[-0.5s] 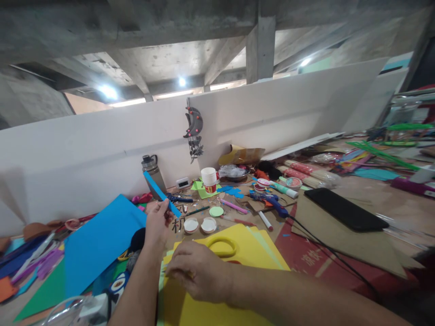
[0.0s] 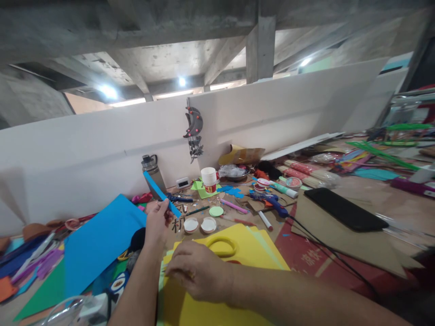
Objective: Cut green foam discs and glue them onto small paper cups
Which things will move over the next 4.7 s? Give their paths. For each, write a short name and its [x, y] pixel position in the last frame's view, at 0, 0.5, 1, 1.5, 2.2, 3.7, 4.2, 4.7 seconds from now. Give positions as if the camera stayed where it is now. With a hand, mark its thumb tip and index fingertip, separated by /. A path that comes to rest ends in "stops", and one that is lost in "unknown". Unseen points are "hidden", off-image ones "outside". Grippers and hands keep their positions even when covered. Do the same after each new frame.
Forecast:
long blue foam strip: [162, 195] [161, 194] [163, 195] [160, 196] [162, 194] [174, 186] [176, 180] [176, 185]
left hand: [170, 200]/[166, 206] [171, 200]/[167, 207] [172, 200]/[168, 206] [171, 199]/[166, 207] [172, 200]/[168, 205] [189, 202]/[186, 206] stops
right hand: [175, 274]/[166, 276] [176, 274]/[166, 276] [175, 274]/[166, 276] [176, 275]/[166, 277] [176, 273]/[166, 276] [194, 206]/[193, 209] [191, 211]/[190, 215] [193, 215]/[194, 220]

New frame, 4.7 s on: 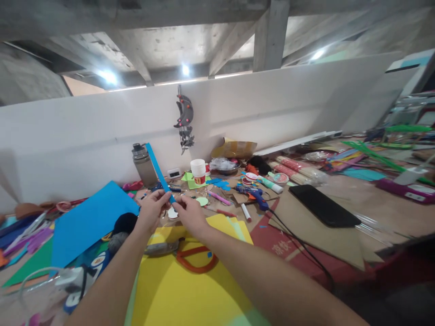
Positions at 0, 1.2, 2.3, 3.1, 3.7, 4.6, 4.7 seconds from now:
long blue foam strip: [159, 174] [160, 176] [151, 182] [150, 186] [152, 185] [141, 185] [140, 185]
left hand: [173, 192]/[170, 197] [174, 194]/[173, 197] [170, 198]/[168, 199] [166, 196]/[162, 201] [169, 197]/[166, 201] [164, 194]/[162, 198] [164, 193]/[161, 198]
right hand: [174, 203]/[174, 208] [179, 203]/[179, 208] [175, 207]/[175, 212] [190, 190]/[188, 192] [188, 211]/[188, 200] [176, 208]/[175, 212] [175, 210]/[175, 214]

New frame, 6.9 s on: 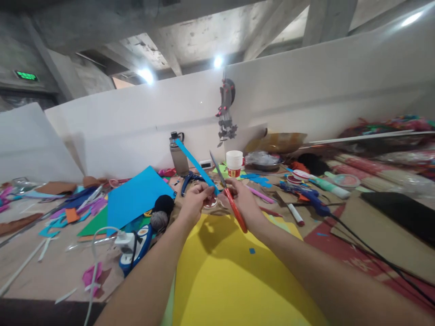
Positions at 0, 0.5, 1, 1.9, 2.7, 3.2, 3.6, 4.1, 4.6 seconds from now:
long blue foam strip: [197, 166] [197, 167] [200, 163] [201, 162] [185, 163] [180, 166] [190, 157] [217, 164] [235, 191]
scissors with red and yellow handles: [227, 191] [230, 190] [232, 188] [233, 189] [225, 198] [226, 195] [227, 194] [243, 178] [255, 173]
left hand: [215, 186]/[210, 193] [211, 182]/[208, 187] [215, 185]/[211, 188] [216, 188]/[216, 189] [202, 179]/[198, 183] [200, 178]/[194, 183] [203, 179]/[200, 182] [219, 195]/[214, 197] [228, 221]/[225, 222]

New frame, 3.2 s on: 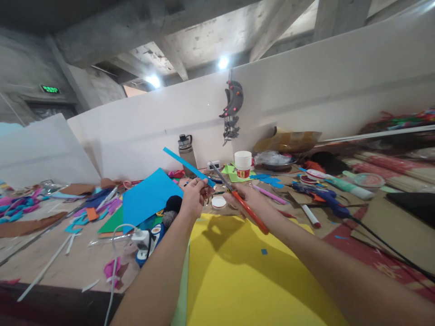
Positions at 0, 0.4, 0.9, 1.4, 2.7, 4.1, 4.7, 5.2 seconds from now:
long blue foam strip: [190, 167] [199, 158] [226, 164] [245, 190] [219, 218] [212, 177] [218, 168] [186, 161]
scissors with red and yellow handles: [236, 195] [237, 193] [253, 178] [265, 172] [261, 174] [269, 180] [254, 186] [234, 200]
left hand: [210, 178]/[204, 183] [213, 179]/[210, 182] [229, 195]/[224, 197] [239, 220]/[236, 221] [234, 199]/[230, 197] [238, 188]/[236, 189] [230, 184]/[227, 186] [200, 175]/[197, 177]
right hand: [222, 196]/[225, 195] [224, 196]/[228, 195] [235, 180]/[240, 169] [246, 173]/[253, 168] [241, 172]/[249, 169] [249, 176]/[257, 173] [234, 186]/[240, 179] [223, 200]/[228, 200]

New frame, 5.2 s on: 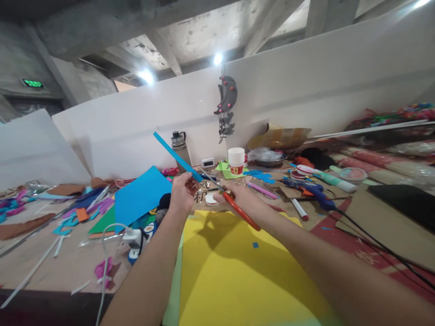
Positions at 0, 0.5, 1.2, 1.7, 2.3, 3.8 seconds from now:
long blue foam strip: [178, 158] [181, 164] [212, 172] [222, 182] [196, 203] [197, 204]
scissors with red and yellow handles: [226, 197] [234, 187] [246, 172] [253, 164] [234, 190] [233, 194]
left hand: [192, 172]/[190, 175] [199, 174]/[196, 177] [225, 185]/[222, 186] [226, 186]/[225, 186] [206, 174]/[205, 177] [212, 180]/[211, 186]

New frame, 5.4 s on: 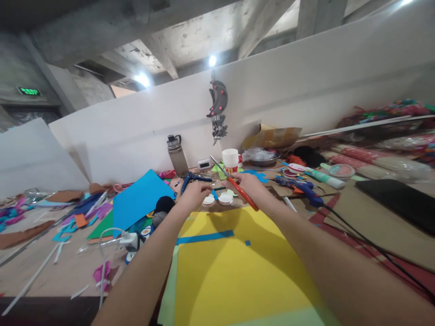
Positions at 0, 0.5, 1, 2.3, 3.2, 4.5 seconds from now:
scissors with red and yellow handles: [232, 181] [231, 181] [239, 169] [225, 188] [220, 196] [225, 189]
short blue foam piece: [215, 195] [212, 182] [210, 169] [205, 181] [199, 181] [204, 181]
right hand: [221, 183]/[226, 183] [220, 181]/[224, 179] [226, 167]/[227, 168] [213, 189]/[214, 184] [212, 197]/[210, 190] [215, 190]/[214, 179]

